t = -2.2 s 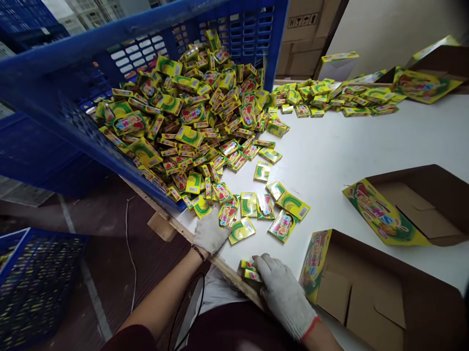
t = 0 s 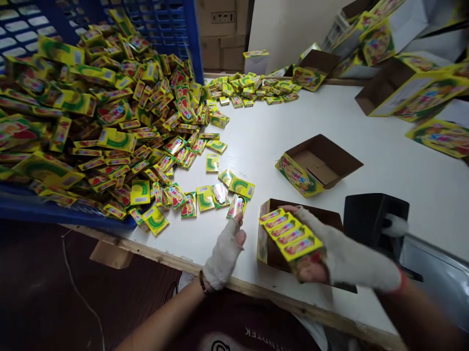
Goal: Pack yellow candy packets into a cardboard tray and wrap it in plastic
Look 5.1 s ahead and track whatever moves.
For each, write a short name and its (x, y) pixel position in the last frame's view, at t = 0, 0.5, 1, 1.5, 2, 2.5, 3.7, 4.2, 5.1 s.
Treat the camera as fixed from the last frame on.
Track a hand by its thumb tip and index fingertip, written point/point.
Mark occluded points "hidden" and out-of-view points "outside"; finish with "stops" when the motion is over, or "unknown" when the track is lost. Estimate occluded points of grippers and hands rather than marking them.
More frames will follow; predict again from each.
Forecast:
yellow printed cardboard tray: (308, 239) (307, 255) (290, 249) stops
stack of yellow candy packets: (291, 239) (274, 272) (271, 269) stops
yellow candy packet: (237, 207) (237, 207) (239, 204) (334, 280) (294, 288) (303, 292) (304, 284) stops
stack of yellow candy packets: hidden hidden hidden hidden hidden hidden (252, 181) (261, 173) (248, 181)
right hand: (293, 274)/(273, 213) (266, 261)/(259, 256) (292, 240)/(278, 225) (349, 274)/(335, 267) (301, 296)/(291, 280) (298, 282)/(289, 274) (263, 182)/(253, 176) (260, 166)/(254, 160) (246, 186)/(243, 171)

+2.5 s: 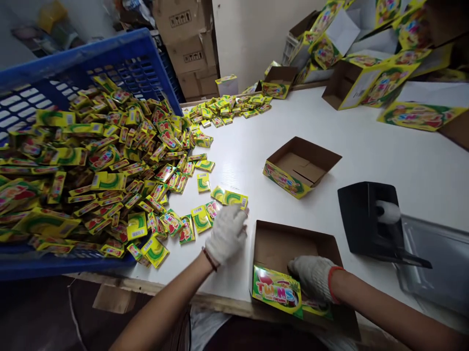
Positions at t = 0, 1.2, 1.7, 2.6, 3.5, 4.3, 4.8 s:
stack of yellow candy packets: hidden (239, 194) (243, 186) (238, 195) (216, 233) (222, 228) (226, 233)
left hand: (244, 229)/(249, 212) (231, 189)/(223, 202) (227, 216)/(214, 202) (220, 221)/(207, 206) (199, 227)/(190, 215) (208, 215)/(206, 210) (207, 221)/(209, 215)
right hand: (308, 294)/(298, 286) (249, 194)/(239, 190) (240, 181)/(235, 175) (235, 200)/(231, 186) (228, 231)/(204, 226) (229, 230)/(213, 216) (232, 227)/(209, 217)

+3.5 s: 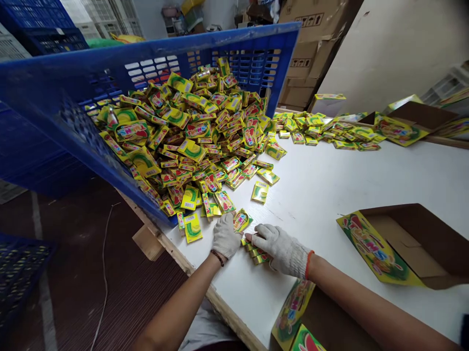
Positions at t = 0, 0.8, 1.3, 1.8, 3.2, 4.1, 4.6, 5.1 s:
stack of yellow candy packets: (256, 250) (263, 248) (270, 258) (274, 238) (324, 334) stops
left hand: (239, 231)/(236, 215) (253, 225)/(253, 219) (255, 233)/(257, 227) (243, 217)/(248, 208) (345, 286)/(349, 267) outside (337, 276)/(339, 260) (308, 239)/(305, 228)
right hand: (273, 257)/(247, 235) (273, 256)/(260, 231) (279, 257)/(257, 229) (277, 257)/(272, 220) (422, 309)/(362, 281) unknown

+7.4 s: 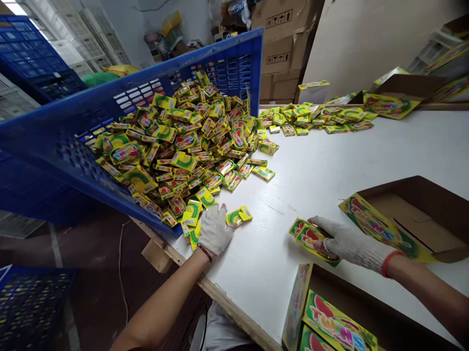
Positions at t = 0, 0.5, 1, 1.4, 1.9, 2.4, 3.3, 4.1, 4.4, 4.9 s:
stack of yellow candy packets: (314, 240) (252, 252) (240, 257) (259, 229) (235, 275) (235, 282) (258, 240) (368, 318) (353, 306) (329, 292)
left hand: (231, 225)/(222, 207) (238, 234)/(241, 233) (215, 204)/(215, 194) (244, 224)/(253, 225) (219, 256)/(219, 253) (206, 238)/(211, 228) (226, 243)/(234, 240) outside outside outside
right hand: (316, 239)/(307, 227) (267, 251)/(252, 241) (260, 258)/(250, 252) (259, 228)/(250, 215) (250, 287)/(227, 265) (249, 283)/(232, 263) (262, 262)/(259, 225) (392, 349)/(338, 274) (377, 333)/(323, 276) (326, 285)/(333, 296)

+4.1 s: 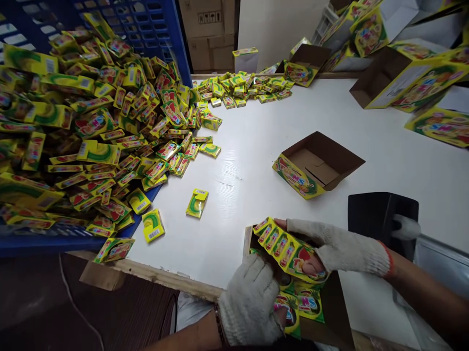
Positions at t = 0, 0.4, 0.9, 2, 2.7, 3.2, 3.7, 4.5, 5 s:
stack of yellow candy packets: (289, 252) (281, 247) (268, 242) (273, 238) stops
yellow candy packet: (196, 203) (196, 203) (196, 203) (195, 203) (260, 247) (266, 247) (267, 251) (312, 245) hidden
left hand: (289, 308)/(286, 283) (288, 311)/(287, 279) (287, 309)/(287, 277) (199, 211)/(188, 201) (259, 269)/(251, 229) (266, 270)/(253, 228) (271, 273)/(255, 228) (307, 298)/(296, 266) (283, 282)/(286, 252)
right hand: (302, 268)/(272, 225) (294, 261)/(263, 230) (265, 237)/(271, 242) unknown

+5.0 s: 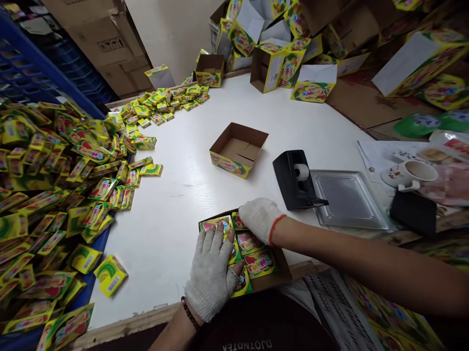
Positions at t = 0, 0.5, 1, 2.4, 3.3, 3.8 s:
yellow candy packet: (111, 275) (111, 275) (111, 275) (179, 234) (189, 231) (183, 231)
left hand: (238, 259)/(233, 233) (233, 259)/(228, 230) (231, 259)/(230, 234) (183, 256)/(155, 227) (183, 242)/(176, 222) (180, 230)/(191, 198)

